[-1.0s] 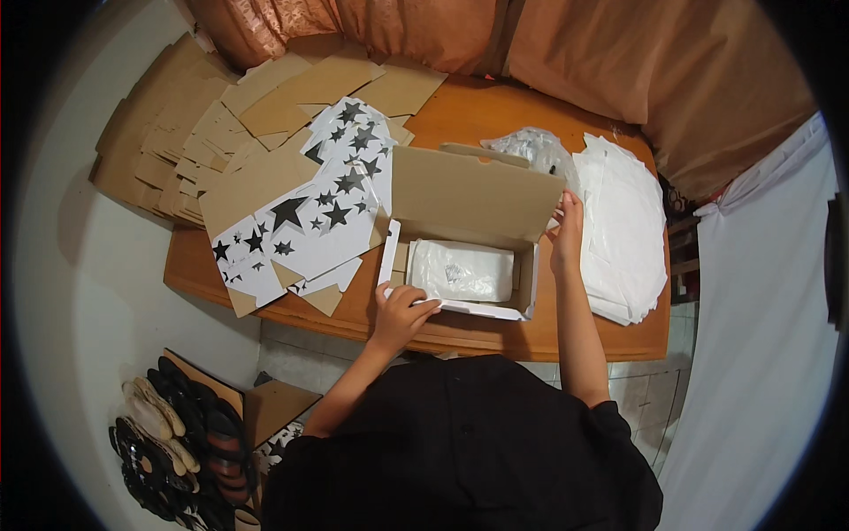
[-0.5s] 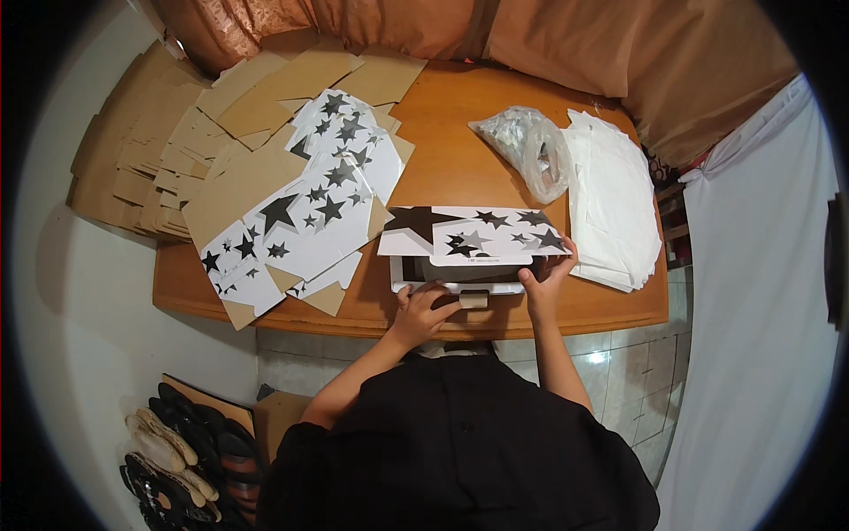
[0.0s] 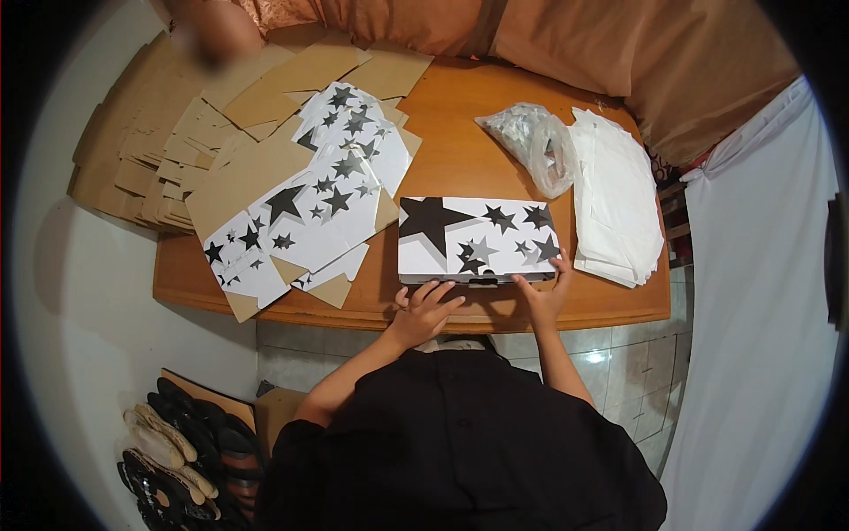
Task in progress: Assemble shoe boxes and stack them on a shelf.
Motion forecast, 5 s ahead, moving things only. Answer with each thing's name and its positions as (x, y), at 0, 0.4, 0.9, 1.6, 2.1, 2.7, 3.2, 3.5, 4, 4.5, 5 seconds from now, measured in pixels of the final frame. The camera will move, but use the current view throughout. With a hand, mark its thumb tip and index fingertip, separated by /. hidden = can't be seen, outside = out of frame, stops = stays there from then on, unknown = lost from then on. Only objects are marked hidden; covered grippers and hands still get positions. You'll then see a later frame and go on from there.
white shoe box with black stars: (478, 242) (478, 242) (479, 238) (479, 239) (480, 237) (479, 237) (478, 233) (476, 234) (468, 238) (459, 286) outside
left hand: (448, 310)/(460, 300) (445, 286)/(441, 263) (449, 280)/(449, 259) (446, 284)/(448, 273) (445, 278)/(447, 275) (445, 279)/(446, 274) (446, 278)/(447, 274) (444, 282)/(445, 275) (436, 290)/(426, 270) (470, 344)/(440, 325) outside
right hand: (514, 278)/(554, 260) (518, 281)/(544, 267) (519, 277)/(546, 260) (522, 282)/(540, 270) (527, 280)/(534, 273) (485, 290)/(485, 278) (496, 276)/(497, 266) (542, 251)/(543, 239) (538, 215)/(533, 202) (535, 312)/(522, 266) (471, 461)/(447, 462)

